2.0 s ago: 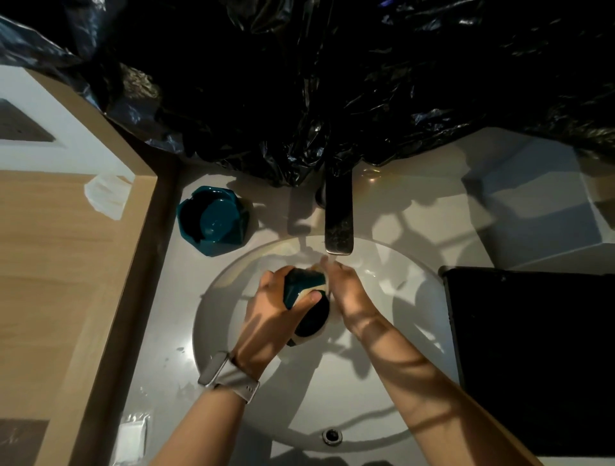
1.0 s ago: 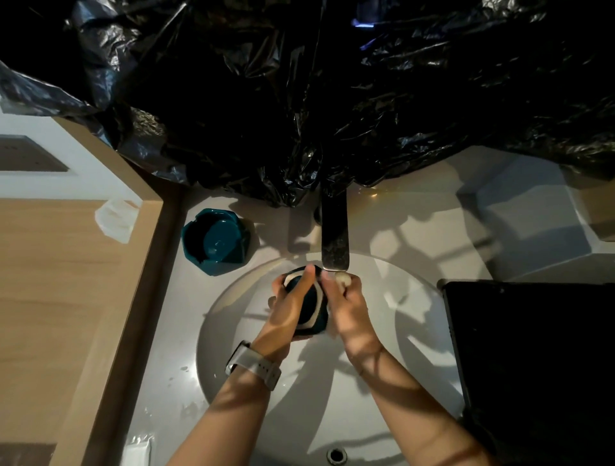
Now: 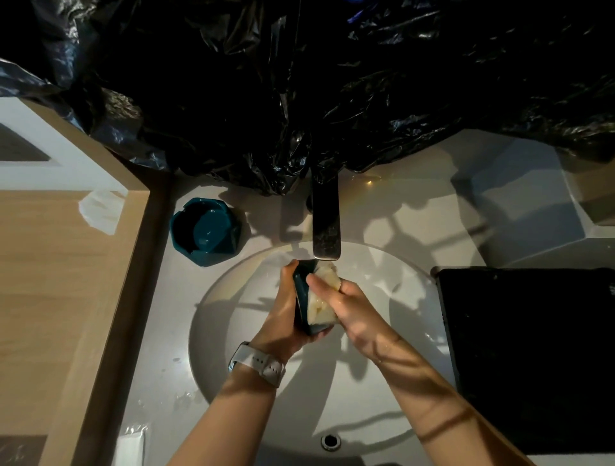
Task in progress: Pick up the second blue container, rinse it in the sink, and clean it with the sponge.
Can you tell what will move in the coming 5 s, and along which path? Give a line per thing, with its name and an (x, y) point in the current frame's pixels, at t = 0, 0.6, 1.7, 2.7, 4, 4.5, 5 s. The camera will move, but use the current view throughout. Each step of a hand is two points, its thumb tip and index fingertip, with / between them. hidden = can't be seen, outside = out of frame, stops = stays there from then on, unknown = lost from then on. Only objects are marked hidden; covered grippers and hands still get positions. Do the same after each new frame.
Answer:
teal faceted ceramic container: (307, 297) (297, 289) (305, 294) (304, 292) (318, 290) (321, 290) (306, 287)
pale yellow sponge cloth: (323, 293) (306, 277) (314, 281) (313, 282) (329, 273) (337, 269) (316, 287)
left hand: (301, 262)/(332, 285) (287, 253)/(317, 268) (302, 253)/(329, 279) (302, 256)/(326, 277) (310, 266)/(340, 276) (310, 245)/(338, 264) (297, 248)/(327, 274)
right hand: (306, 276)/(301, 283) (297, 255)/(292, 268) (310, 260)/(304, 285) (295, 274)/(296, 280) (329, 261)/(317, 267) (336, 256)/(320, 264) (297, 290)/(301, 295)

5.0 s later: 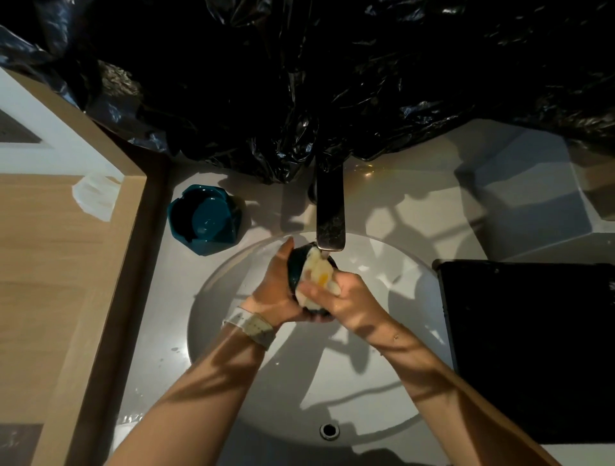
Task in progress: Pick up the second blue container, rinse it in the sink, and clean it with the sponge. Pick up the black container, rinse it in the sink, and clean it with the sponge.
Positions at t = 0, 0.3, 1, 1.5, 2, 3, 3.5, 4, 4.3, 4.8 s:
teal faceted ceramic container: (307, 279) (316, 290) (319, 286) (316, 274) (311, 283) (339, 311) (392, 253) (371, 201) (377, 195) (375, 201)
pale yellow sponge cloth: (318, 279) (329, 280) (370, 261) (361, 259) (343, 289) (428, 335) (484, 328) (484, 319) (520, 327) outside
left hand: (299, 239)/(329, 266) (301, 250)/(329, 274) (303, 257)/(324, 262) (307, 263)/(312, 255) (304, 266)/(322, 267) (323, 298)/(343, 297) (432, 268)/(409, 278) (401, 217)/(390, 220) (415, 224)/(408, 204) (607, 305)/outside
right hand: (299, 281)/(302, 286) (314, 272)/(311, 284) (357, 260)/(343, 260) (352, 260)/(349, 253) (330, 295)/(325, 278) (423, 303)/(440, 325) (504, 289)/(473, 304) (521, 288)/(464, 285) (558, 304)/(509, 295) outside

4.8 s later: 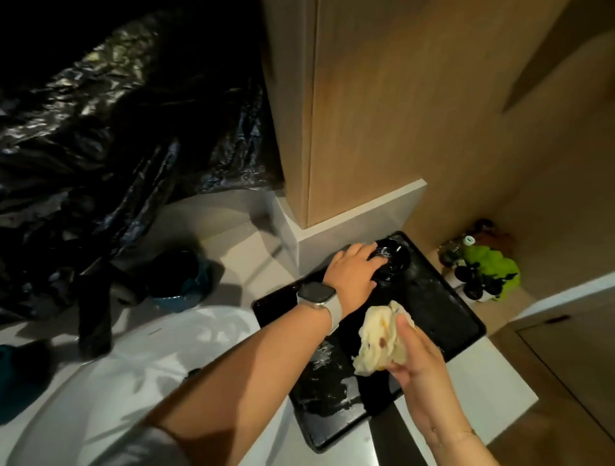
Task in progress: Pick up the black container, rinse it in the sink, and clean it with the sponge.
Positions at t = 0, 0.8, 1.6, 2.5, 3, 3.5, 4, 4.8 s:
pale yellow sponge cloth: (381, 338) (288, 333) (208, 371) (167, 356) (171, 347) (148, 388) (160, 386) (147, 375)
small round black container: (388, 260) (228, 334) (159, 370) (139, 370) (147, 365) (146, 377) (154, 382) (146, 376)
left hand: (372, 276)/(385, 252) (224, 359)/(229, 354) (150, 388)/(155, 386) (136, 393)/(145, 381) (114, 377)/(139, 363) (123, 380)/(136, 371) (130, 384)/(148, 378) (117, 382)/(137, 374)
right hand: (396, 315)/(381, 312) (302, 311)/(284, 307) (212, 348)/(203, 348) (131, 358)/(156, 347) (154, 342)/(163, 340) (148, 393)/(145, 394) (164, 377)/(165, 382) (163, 367)/(159, 372)

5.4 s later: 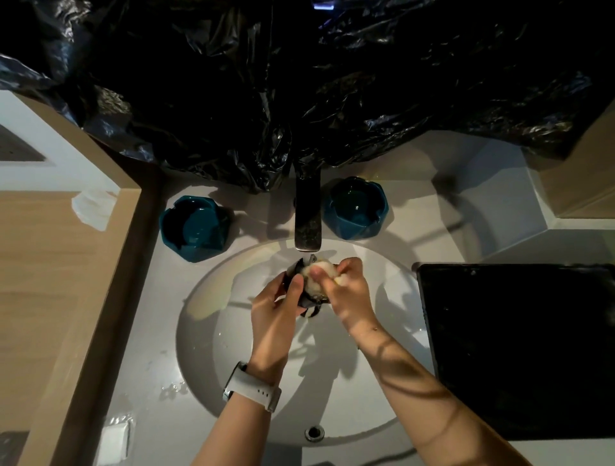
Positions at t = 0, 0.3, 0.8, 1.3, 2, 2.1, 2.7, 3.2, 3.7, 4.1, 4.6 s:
pale yellow sponge cloth: (322, 277) (316, 282) (309, 276) (312, 274) (315, 275) (312, 281) (309, 280) (309, 277) (321, 272) (324, 272) (337, 260)
small round black container: (306, 282) (301, 287) (302, 290) (300, 284) (302, 285) (296, 274) (300, 282) (293, 275) (309, 284) (317, 289) (324, 284)
left hand: (296, 276)/(303, 270) (294, 283)/(299, 277) (293, 262)/(303, 268) (291, 271)/(298, 272) (280, 262)/(292, 269) (277, 261)/(286, 266) (286, 257)/(297, 265) (282, 259)/(292, 262) (292, 251)/(302, 263) (313, 282)/(315, 263) (318, 296)/(317, 288)
right hand: (316, 264)/(336, 268) (309, 269)/(310, 276) (307, 264)/(304, 267) (311, 262)/(310, 262) (321, 266)/(320, 274) (316, 277)/(313, 286) (310, 267)/(303, 273) (304, 265)/(297, 271) (324, 263)/(313, 276) (320, 260)/(315, 266) (348, 250)/(330, 271)

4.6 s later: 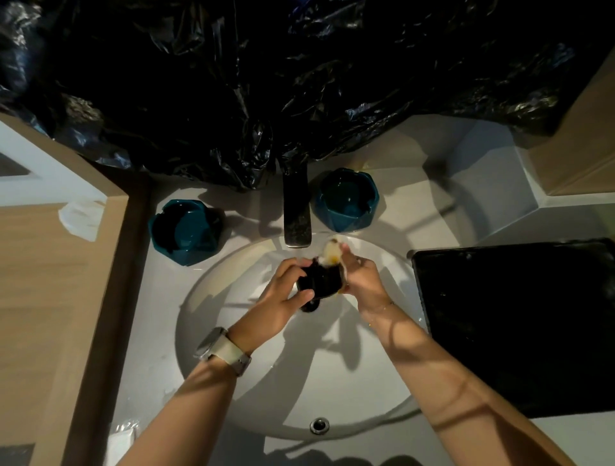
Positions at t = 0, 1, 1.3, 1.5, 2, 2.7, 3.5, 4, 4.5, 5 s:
pale yellow sponge cloth: (332, 254) (302, 275) (306, 280) (320, 285) (305, 259) (306, 268) (299, 275) (294, 270) (303, 266) (318, 267)
small round black container: (320, 278) (298, 288) (299, 289) (297, 289) (292, 281) (298, 293) (284, 274) (286, 270) (293, 279) (290, 274)
left hand: (314, 291)/(313, 283) (284, 277)/(303, 275) (280, 279)/(297, 278) (274, 280)/(292, 279) (287, 277)/(293, 289) (295, 283)/(300, 294) (271, 279)/(286, 269) (272, 254)/(294, 261) (274, 268)/(306, 273) (292, 267)/(276, 260)
right hand: (341, 242)/(326, 265) (304, 279)/(295, 271) (316, 289)/(300, 277) (322, 289)/(312, 284) (295, 257)/(296, 262) (297, 261)/(296, 270) (308, 265)/(289, 268) (303, 248)/(292, 252) (315, 249)/(299, 253) (307, 254)/(302, 262)

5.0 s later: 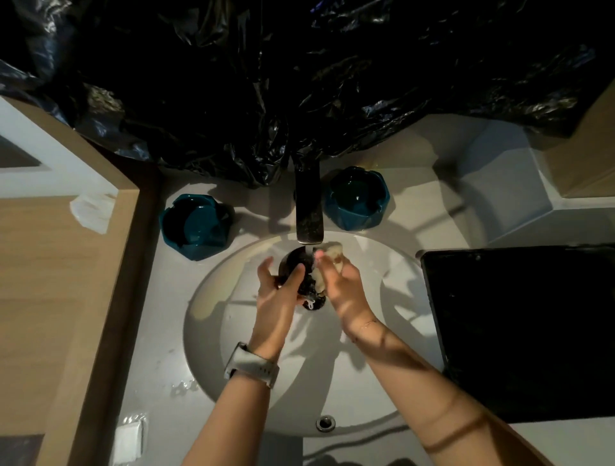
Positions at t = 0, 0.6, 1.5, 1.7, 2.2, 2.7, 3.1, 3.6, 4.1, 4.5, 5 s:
pale yellow sponge cloth: (328, 264) (319, 270) (307, 275) (314, 270) (315, 271) (325, 263) (318, 265) (322, 266) (324, 264) (341, 267) (384, 253)
small round black container: (299, 271) (294, 265) (298, 276) (303, 279) (301, 280) (310, 274) (298, 273) (304, 276) (299, 268) (302, 267) (316, 264)
left hand: (302, 264)/(285, 256) (275, 253)/(300, 255) (280, 248)/(302, 267) (283, 253)/(315, 281) (281, 256)/(306, 269) (304, 270)/(302, 250) (298, 273)/(298, 247) (298, 260)/(307, 248) (286, 256)/(299, 250) (292, 266)/(295, 260) (313, 291)/(317, 264)
right hand: (317, 252)/(311, 259) (316, 247)/(300, 253) (294, 245)/(286, 264) (297, 261)/(301, 274) (296, 270)/(292, 272) (308, 254)/(303, 258) (304, 260)/(293, 261) (306, 257)/(300, 262) (314, 249)/(294, 254) (329, 261)/(322, 259) (373, 261)/(372, 246)

